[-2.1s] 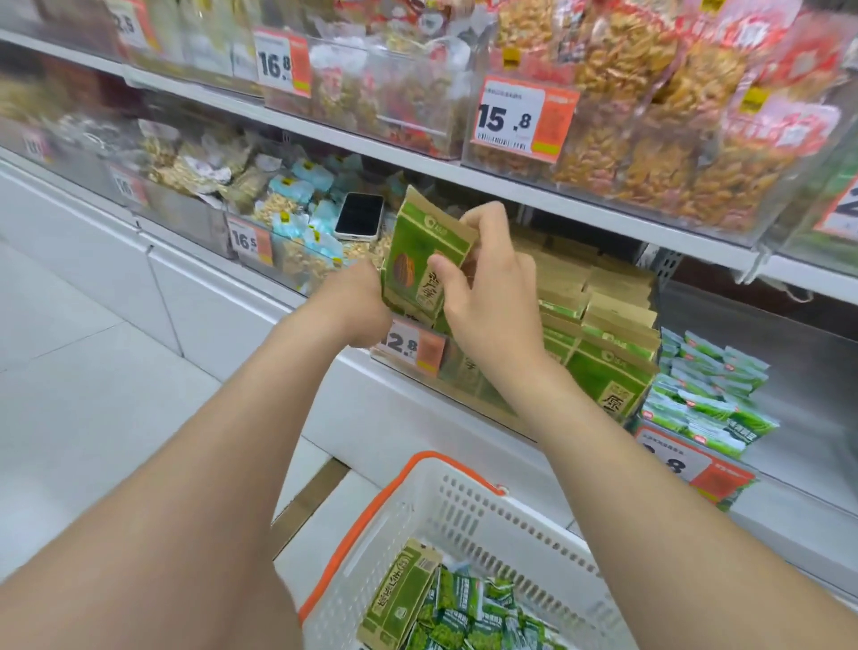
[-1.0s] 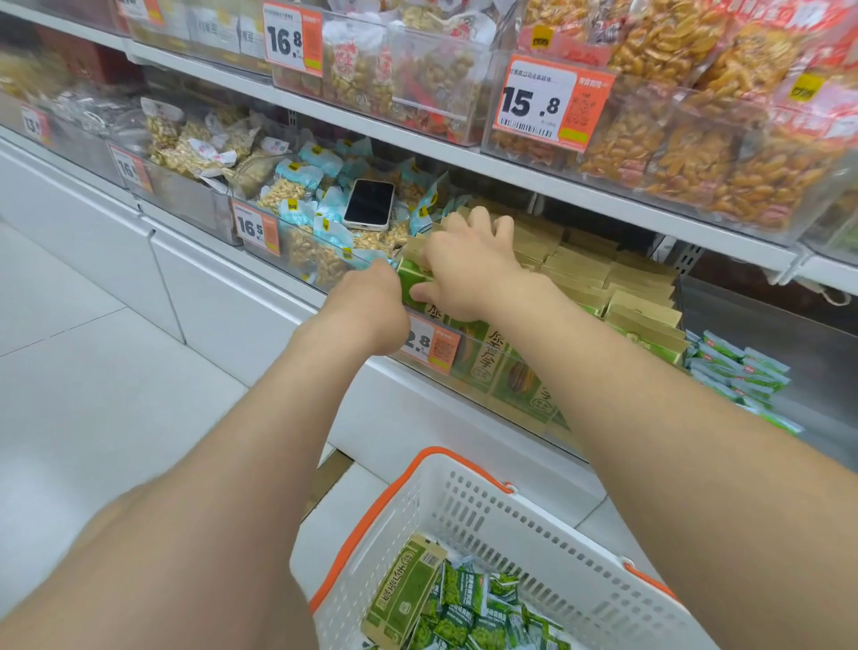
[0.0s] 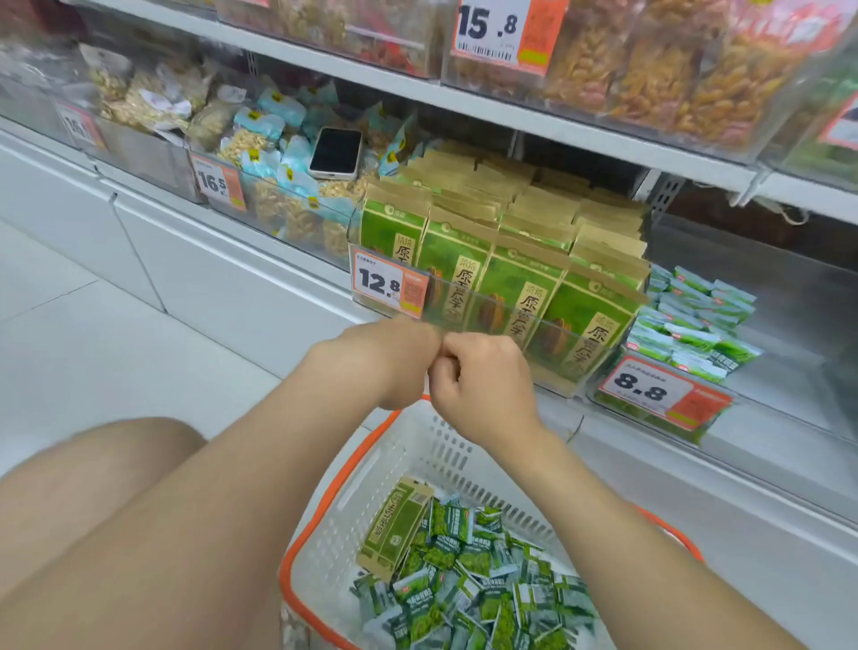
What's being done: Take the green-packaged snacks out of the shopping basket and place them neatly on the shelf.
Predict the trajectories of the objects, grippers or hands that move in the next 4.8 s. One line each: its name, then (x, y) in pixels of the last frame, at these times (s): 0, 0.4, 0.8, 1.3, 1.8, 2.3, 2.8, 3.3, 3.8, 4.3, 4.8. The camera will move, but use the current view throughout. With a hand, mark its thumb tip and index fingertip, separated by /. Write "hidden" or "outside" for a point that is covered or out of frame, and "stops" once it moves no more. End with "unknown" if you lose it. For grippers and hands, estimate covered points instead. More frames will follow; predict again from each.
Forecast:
green and tan sunflower seed bag: (394, 527) (394, 527) (384, 550) (413, 520) (491, 448) (561, 398) (693, 148) (568, 202) (537, 234) (551, 239) (557, 244)
left hand: (408, 369)/(425, 362) (405, 466)/(415, 459) (410, 477)/(412, 472) (405, 466)/(410, 467) (475, 367)/(469, 391) (537, 305)/(532, 336) (499, 243)/(525, 210) (478, 244)/(492, 221) (487, 248)/(496, 235) (521, 240)/(523, 260) (537, 228)/(531, 207)
right hand: (449, 363)/(446, 379) (444, 539)/(436, 541) (421, 564)/(387, 517) (425, 555)/(422, 503) (496, 419)/(477, 430) (550, 358)/(572, 303) (714, 147)/(741, 124) (573, 188)/(571, 153) (553, 256)/(564, 248) (533, 234)/(548, 238) (544, 191)/(539, 210)

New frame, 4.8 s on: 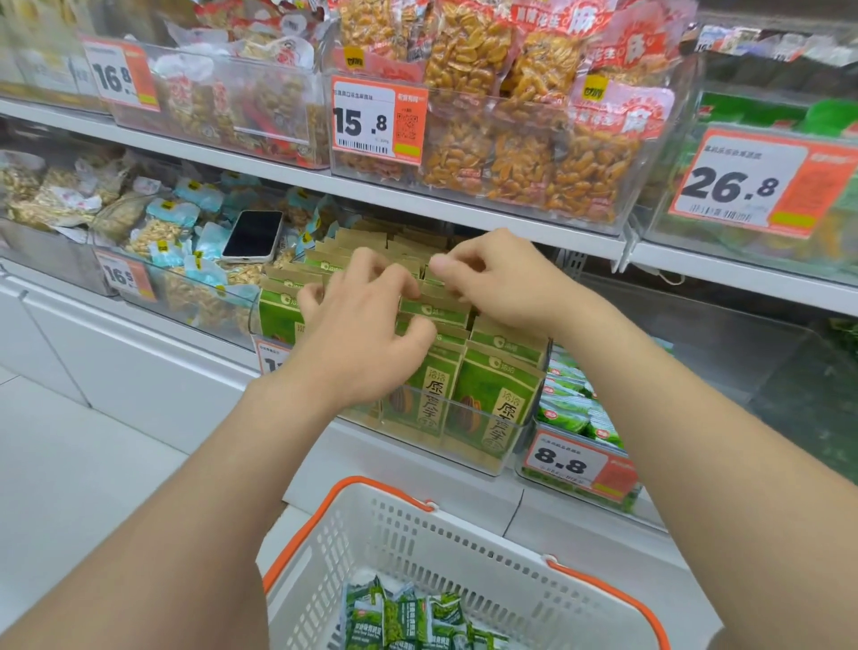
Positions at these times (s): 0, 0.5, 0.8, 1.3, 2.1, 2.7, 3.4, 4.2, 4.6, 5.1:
small green pea packet: hidden hidden hidden hidden hidden hidden hidden (565, 644) (565, 596) (691, 381)
left hand: (424, 309)/(421, 285) (454, 345)/(440, 303) (441, 358)/(426, 282) (426, 339)/(431, 287) (428, 355)/(427, 332) (483, 462)/(466, 462) outside (561, 620)/outside (549, 553)/(561, 585) (578, 481)/(604, 471)
right hand: (435, 268)/(435, 285) (443, 287)/(437, 287) (452, 260)/(449, 279) (472, 295)/(499, 322) (499, 358)/(539, 372) (549, 394)/(536, 378) outside outside/(568, 604) (573, 623)/(574, 564) (695, 397)/(716, 370)

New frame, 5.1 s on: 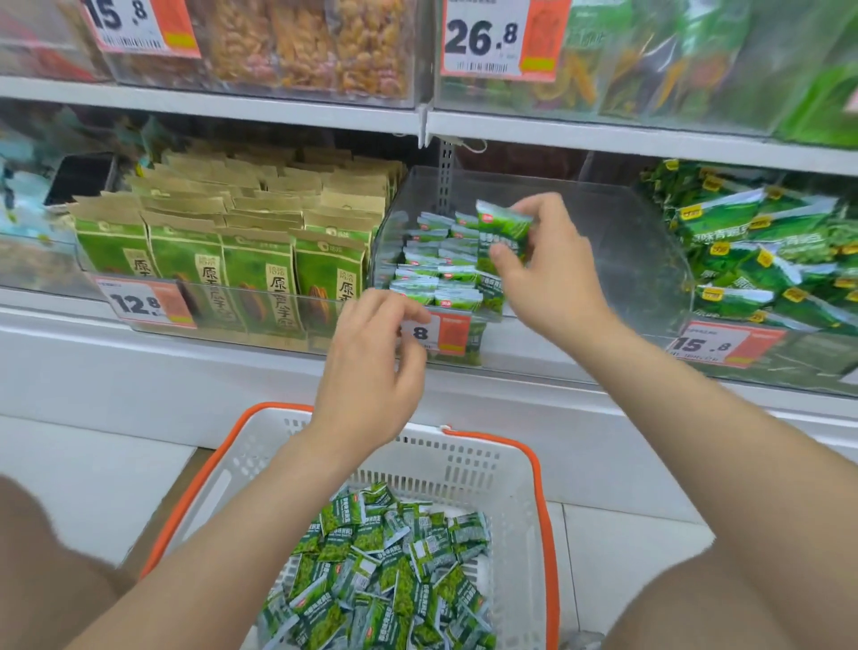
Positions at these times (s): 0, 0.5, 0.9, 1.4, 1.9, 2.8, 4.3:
small green pea packet: (501, 237) (499, 289) (494, 289) (495, 287) (495, 287) (495, 287) hidden
small green pea packet: hidden hidden hidden hidden hidden (467, 474) (494, 297)
left hand: (404, 336)/(425, 323) (422, 353)/(442, 310) (422, 355)/(445, 302) (435, 422)/(436, 424) (358, 606)/(387, 596) (456, 494)/(463, 444) (474, 286)/(462, 296)
right hand: (497, 247)/(511, 221) (511, 294)/(519, 269) (499, 292)/(509, 291) (490, 342)/(459, 344) (467, 519)/(467, 531) (464, 479)/(483, 463) (493, 303)/(524, 278)

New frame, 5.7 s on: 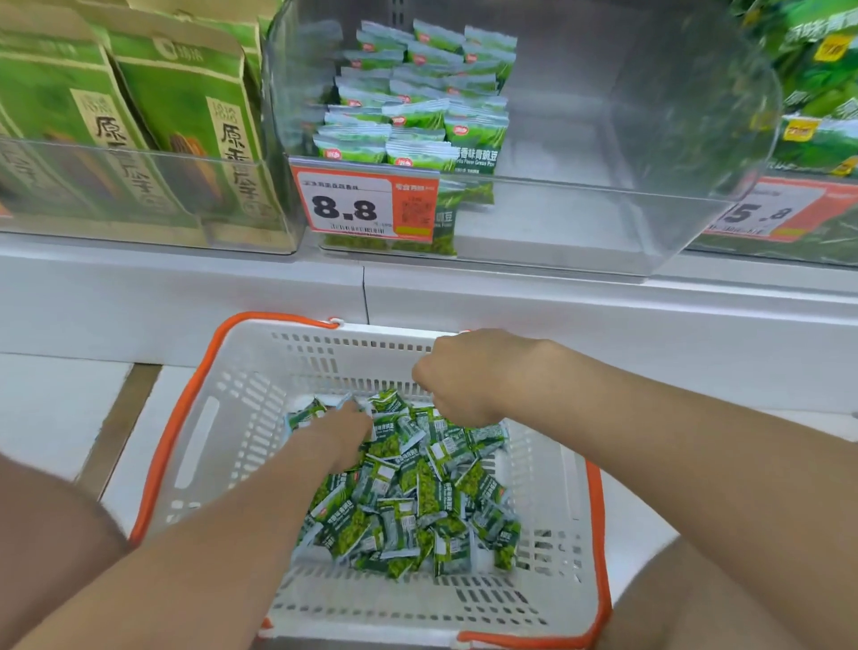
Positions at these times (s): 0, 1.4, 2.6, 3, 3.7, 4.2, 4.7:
small green pea packet: hidden (480, 254) (473, 166) stops
left hand: (343, 448)/(364, 431) (504, 313)/(452, 244) (434, 227)/(442, 165) (427, 373)/(416, 384) (346, 540)/(354, 503) (393, 508)/(377, 499) (472, 350)/(463, 337)
right hand: (451, 382)/(449, 389) (477, 267)/(477, 240) (513, 117)/(514, 101) (476, 389)/(458, 399) (454, 432)/(450, 443) (449, 436)/(441, 437) (467, 401)/(519, 384)

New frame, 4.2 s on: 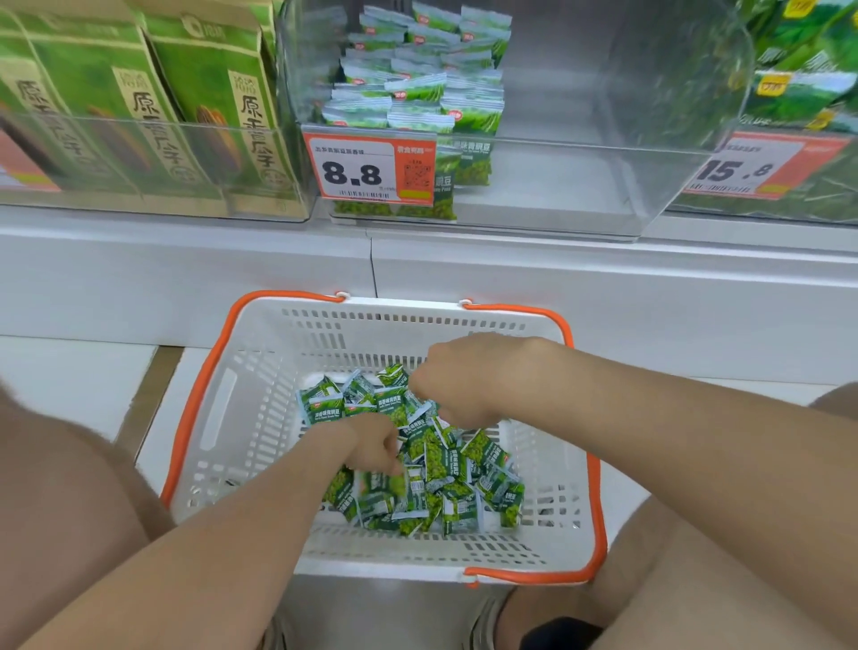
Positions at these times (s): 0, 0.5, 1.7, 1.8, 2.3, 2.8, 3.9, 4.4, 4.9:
small green pea packet: hidden (473, 319) (487, 133) (489, 142) (475, 153) (486, 157) stops
left hand: (403, 470)/(388, 462) (472, 306)/(463, 295) (419, 196)/(435, 124) (418, 194)/(434, 128) (417, 199)/(433, 132) (432, 288)/(439, 281) (359, 513)/(380, 465) (435, 387)/(439, 382) (458, 265)/(463, 274)
right hand: (453, 391)/(445, 393) (467, 349)/(516, 335) (498, 118)/(506, 89) (504, 131)/(506, 106) (497, 147)/(517, 138) (471, 281)/(472, 289) (445, 388)/(440, 395) (467, 434)/(426, 375) (452, 267)/(472, 273)

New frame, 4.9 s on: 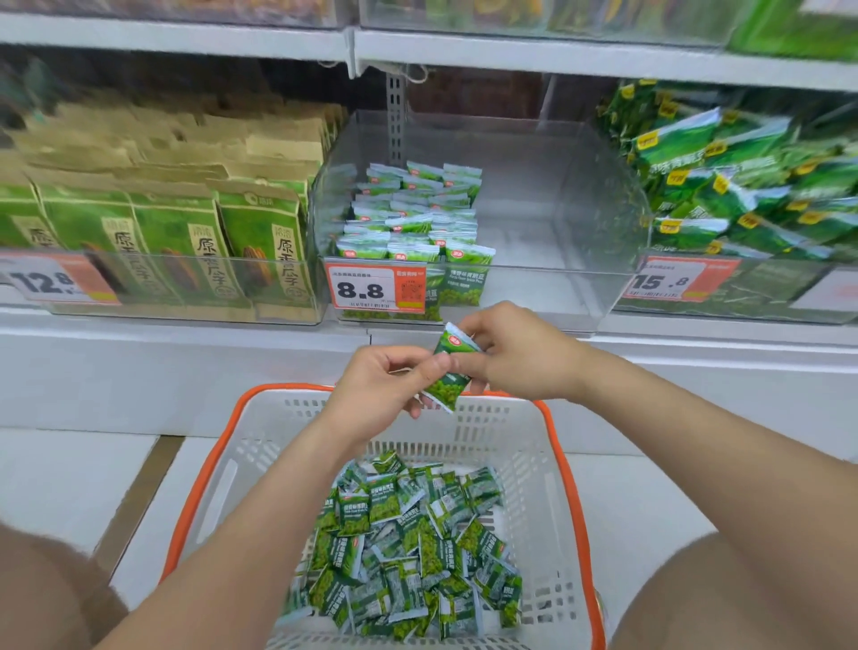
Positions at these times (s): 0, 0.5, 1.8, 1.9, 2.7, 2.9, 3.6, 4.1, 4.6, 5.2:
small green pea packet: (449, 365) (497, 194) (460, 282) (460, 282) (460, 282) (460, 282) (460, 282) (460, 282) (460, 282) hidden
small green pea packet: hidden hidden hidden hidden hidden hidden (412, 424) (449, 336) (484, 233) (472, 278)
left hand: (444, 360)/(450, 366) (409, 268)/(412, 276) (422, 277)/(419, 247) (402, 277)/(400, 265) (411, 566)/(396, 554) (407, 589)/(404, 561) (414, 413)/(421, 402) (433, 340)/(431, 329) (421, 268)/(434, 241) (458, 281)/(438, 271)
right hand: (440, 361)/(457, 366) (498, 192)/(507, 180) (494, 211)/(503, 232) (475, 216)/(473, 233) (448, 472)/(445, 481) (445, 475)/(443, 481) (466, 435)/(427, 405) (455, 300)/(436, 304) (488, 226)/(482, 197) (474, 268)/(481, 262)

